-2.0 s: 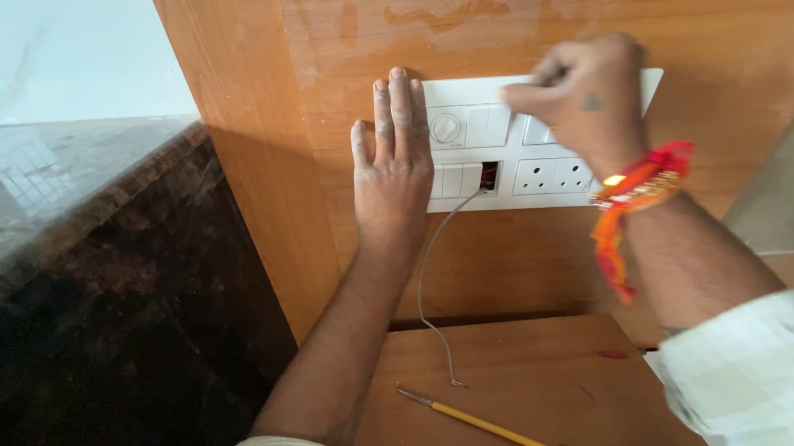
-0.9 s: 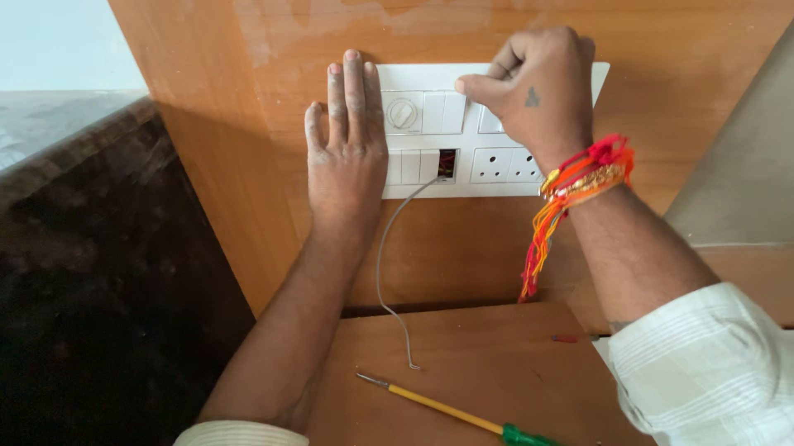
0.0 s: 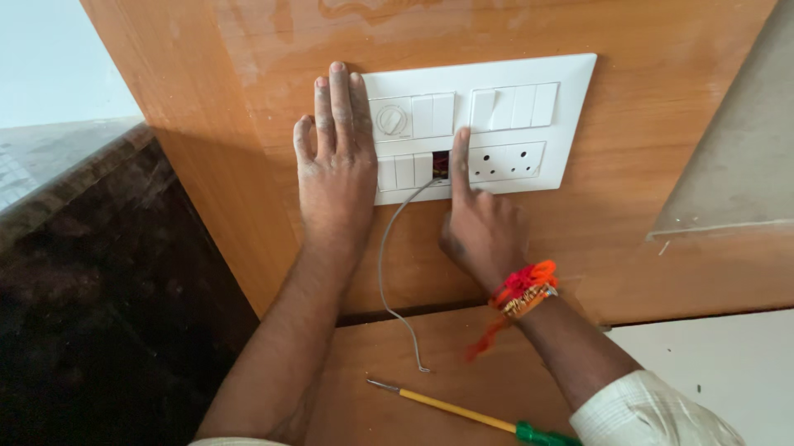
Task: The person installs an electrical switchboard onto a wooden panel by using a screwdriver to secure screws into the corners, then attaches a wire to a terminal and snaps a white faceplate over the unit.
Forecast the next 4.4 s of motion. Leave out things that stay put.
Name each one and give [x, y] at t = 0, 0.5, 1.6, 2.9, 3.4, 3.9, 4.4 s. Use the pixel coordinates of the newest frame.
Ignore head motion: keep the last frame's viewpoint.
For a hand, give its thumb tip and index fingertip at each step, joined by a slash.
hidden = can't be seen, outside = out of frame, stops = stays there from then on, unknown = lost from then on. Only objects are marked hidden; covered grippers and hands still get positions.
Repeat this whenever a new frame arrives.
right hand: [464, 206]/[469, 121] [558, 208]/[592, 128] [541, 118]/[558, 115] [540, 119]/[550, 121] [540, 121]/[551, 121] [539, 124]/[551, 122] [534, 126]/[548, 126]

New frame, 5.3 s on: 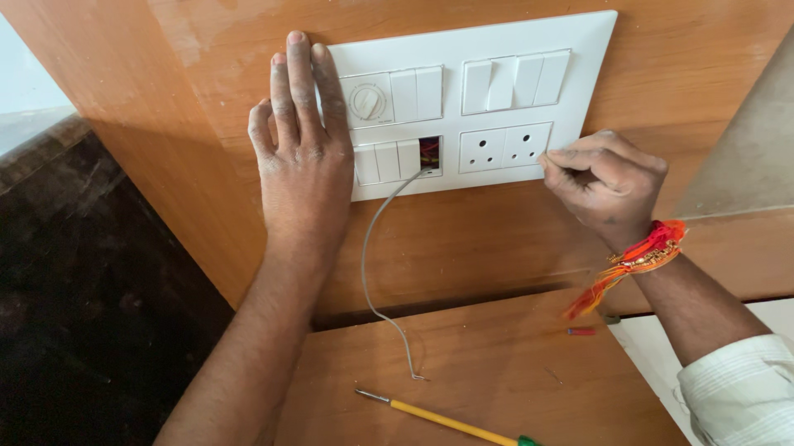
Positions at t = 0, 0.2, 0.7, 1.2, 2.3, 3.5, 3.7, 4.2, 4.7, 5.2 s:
right hand: [545, 154]/[556, 154] [548, 150]/[561, 153] [546, 150]/[558, 155] [546, 154]/[558, 153] [545, 156]/[554, 156] [550, 148]/[561, 146] [548, 151]/[558, 149] [551, 144]/[559, 146] [536, 161]/[549, 158] [561, 132]/[575, 146]

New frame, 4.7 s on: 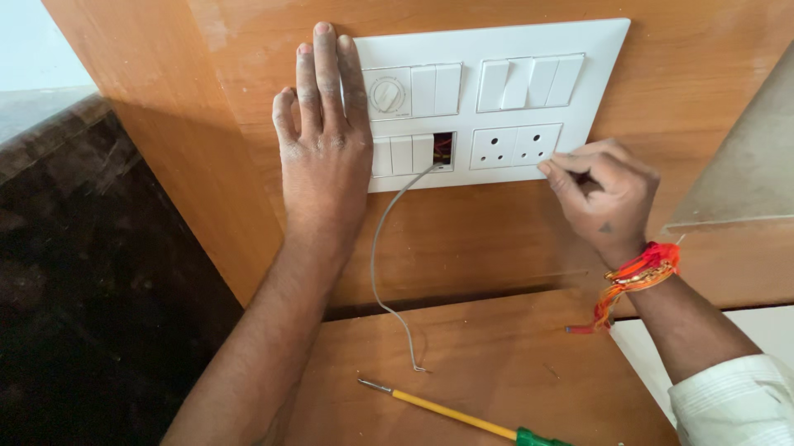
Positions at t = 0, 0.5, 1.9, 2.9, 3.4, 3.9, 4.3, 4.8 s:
thin grey wire: [372, 268] [372, 268] [372, 268] [372, 268] [372, 268] [372, 268] [372, 268] [399, 293]
left hand: [329, 123]/[337, 49] [330, 115]/[337, 41] [331, 126]/[337, 41] [334, 123]/[339, 35] [339, 118]/[339, 34] [336, 130]/[341, 38] [335, 139]/[337, 39] [404, 250]/[429, 201]
right hand: [545, 164]/[558, 162] [571, 137]/[584, 150] [523, 63]/[551, 85] [530, 46]/[561, 83] [522, 45]/[564, 88] [529, 150]/[579, 176] [494, 345]/[513, 330] [523, 413]/[543, 384]

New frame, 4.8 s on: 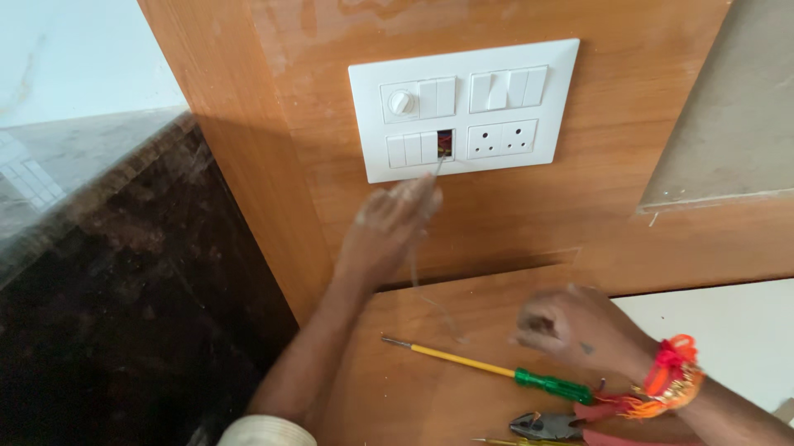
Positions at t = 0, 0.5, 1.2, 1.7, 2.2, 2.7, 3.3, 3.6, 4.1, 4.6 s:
thin grey wire: [413, 263] [473, 239] [440, 182] [447, 190] [451, 194] [460, 188] [451, 183] [440, 192] [444, 200] [439, 204]
left hand: [416, 225]/[433, 184] [467, 211]/[457, 194] [417, 188]/[435, 177] [431, 195]/[447, 188] [452, 206]/[455, 195] [468, 198]/[469, 198] [446, 181]/[447, 179] [439, 200]/[435, 185] [440, 196]/[441, 198] [428, 190]/[440, 193]
right hand: [509, 335]/[525, 318] [477, 279]/[472, 288] [462, 191]/[456, 204] [471, 191]/[457, 208] [459, 205]/[458, 219] [465, 277]/[487, 287] [481, 155]/[484, 150] [462, 164]/[469, 160] [462, 175]/[464, 168] [453, 211]/[447, 212]

